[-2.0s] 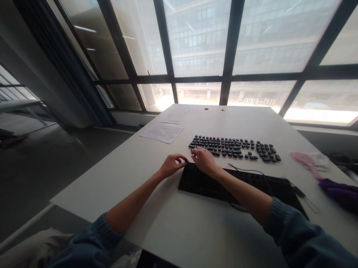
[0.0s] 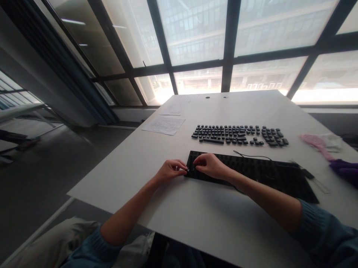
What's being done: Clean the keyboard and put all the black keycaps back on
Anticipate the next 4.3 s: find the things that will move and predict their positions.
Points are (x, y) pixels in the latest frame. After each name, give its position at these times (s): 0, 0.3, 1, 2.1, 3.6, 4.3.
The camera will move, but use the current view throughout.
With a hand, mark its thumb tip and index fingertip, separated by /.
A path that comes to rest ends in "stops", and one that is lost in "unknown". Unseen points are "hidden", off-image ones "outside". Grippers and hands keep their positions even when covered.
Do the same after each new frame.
small black keycap: (194, 165) (193, 165) (192, 170) (191, 174) stops
left hand: (187, 172)/(187, 171) (187, 174)/(186, 172) (187, 175)/(187, 172) (187, 174)/(186, 174) (186, 161)/(187, 159) (202, 140)/(202, 140)
right hand: (198, 167)/(193, 166) (198, 168)/(194, 166) (194, 172)/(192, 172) (192, 174)/(192, 179) (193, 168)/(194, 168) (217, 144)/(216, 143)

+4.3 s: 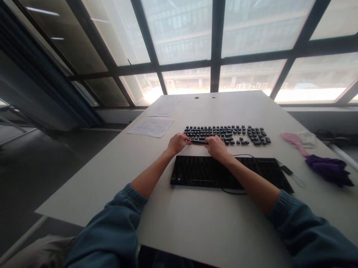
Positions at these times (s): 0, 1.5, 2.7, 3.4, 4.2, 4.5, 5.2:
small black keycap: (189, 141) (185, 179) (186, 181) hidden hidden hidden hidden
long black spacebar keycap: (201, 142) (202, 162) (202, 164) (203, 178) (201, 180) stops
left hand: (190, 143)/(190, 142) (186, 180)/(186, 178) (188, 182)/(187, 184) (194, 179)/(198, 177) (193, 181)/(196, 179) (192, 180)/(195, 179) (192, 182)/(193, 181)
right hand: (206, 146)/(205, 145) (212, 166)/(209, 165) (211, 167)/(209, 166) (213, 179)/(211, 178) (211, 181)/(210, 181) (211, 181)/(209, 181) (210, 182)/(209, 184)

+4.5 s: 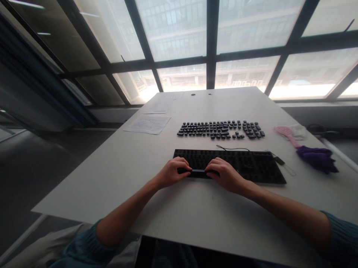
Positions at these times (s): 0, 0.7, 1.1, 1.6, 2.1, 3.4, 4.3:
small black keycap: (213, 137) (213, 137) (213, 137) (213, 137) (213, 137) (216, 147) (219, 172)
small black keycap: (218, 137) (218, 137) (218, 137) (218, 137) (218, 137) (221, 144) (224, 172)
left hand: (190, 173)/(192, 172) (189, 174)/(191, 174) (190, 175)/(191, 175) (193, 172)/(190, 175) (188, 150)/(190, 148) (216, 148)/(216, 148) (219, 172)/(221, 171)
right hand: (208, 173)/(206, 173) (206, 175)/(206, 176) (206, 175)/(209, 178) (205, 175)/(209, 179) (225, 143)/(221, 143) (223, 145)/(221, 145) (227, 173)/(224, 173)

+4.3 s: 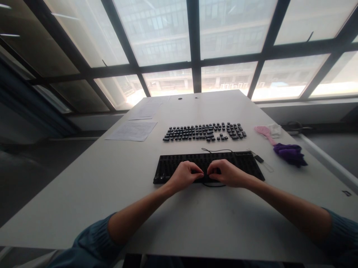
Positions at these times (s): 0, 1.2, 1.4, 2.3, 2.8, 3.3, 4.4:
left hand: (204, 176)/(205, 175) (205, 178)/(205, 176) (204, 178)/(205, 178) (205, 179)/(205, 180) (206, 178)/(205, 182) (205, 178)/(205, 181) (202, 167)/(204, 166)
right hand: (211, 176)/(208, 177) (211, 177)/(208, 177) (211, 177)/(208, 177) (211, 177)/(210, 181) (209, 176)/(211, 182) (209, 176)/(212, 182) (213, 166)/(211, 166)

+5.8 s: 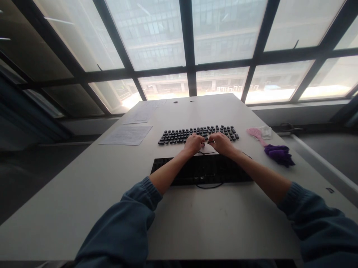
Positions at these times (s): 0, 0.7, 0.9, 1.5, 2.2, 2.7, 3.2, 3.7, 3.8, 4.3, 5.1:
small black keycap: (204, 141) (209, 165) (210, 171) (210, 175) (210, 176) (210, 176) (210, 177) stops
small black keycap: (208, 140) (215, 165) (214, 172) (214, 174) (213, 176) stops
left hand: (203, 145)/(205, 144) (208, 168)/(210, 163) (209, 174)/(210, 172) (209, 176)/(210, 177) (210, 176)/(210, 177) (209, 176)/(210, 177) (210, 178)/(210, 178) (211, 180)/(210, 181) stops
right hand: (210, 143)/(209, 143) (217, 166)/(217, 165) (217, 174)/(215, 173) (216, 177)/(214, 177) (216, 178)/(214, 179) (215, 179)/(216, 182) stops

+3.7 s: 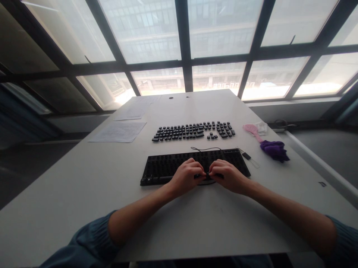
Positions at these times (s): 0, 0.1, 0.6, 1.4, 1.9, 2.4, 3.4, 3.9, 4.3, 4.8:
small black keycap: (208, 138) (208, 138) (208, 138) (208, 138) (208, 138) (208, 138) (209, 135) (216, 163) (217, 171) (217, 171)
small black keycap: (212, 137) (212, 137) (212, 137) (212, 137) (212, 137) (212, 137) (212, 134) (221, 158) (222, 170) (222, 170)
left hand: (207, 178)/(205, 178) (206, 177)/(205, 179) (207, 178)/(205, 178) (206, 178)/(205, 178) (206, 177)/(205, 178) (201, 161)/(202, 158) (209, 137)/(211, 137) (214, 165)/(216, 163) (216, 172)/(218, 170) (216, 173)/(218, 172)
right hand: (211, 175)/(212, 179) (211, 175)/(212, 179) (211, 175)/(213, 180) (211, 175)/(214, 180) (211, 175)/(213, 179) (221, 154)/(219, 154) (213, 136)/(211, 138) (223, 157)/(222, 159) (223, 170)/(221, 172) (222, 172)/(222, 173)

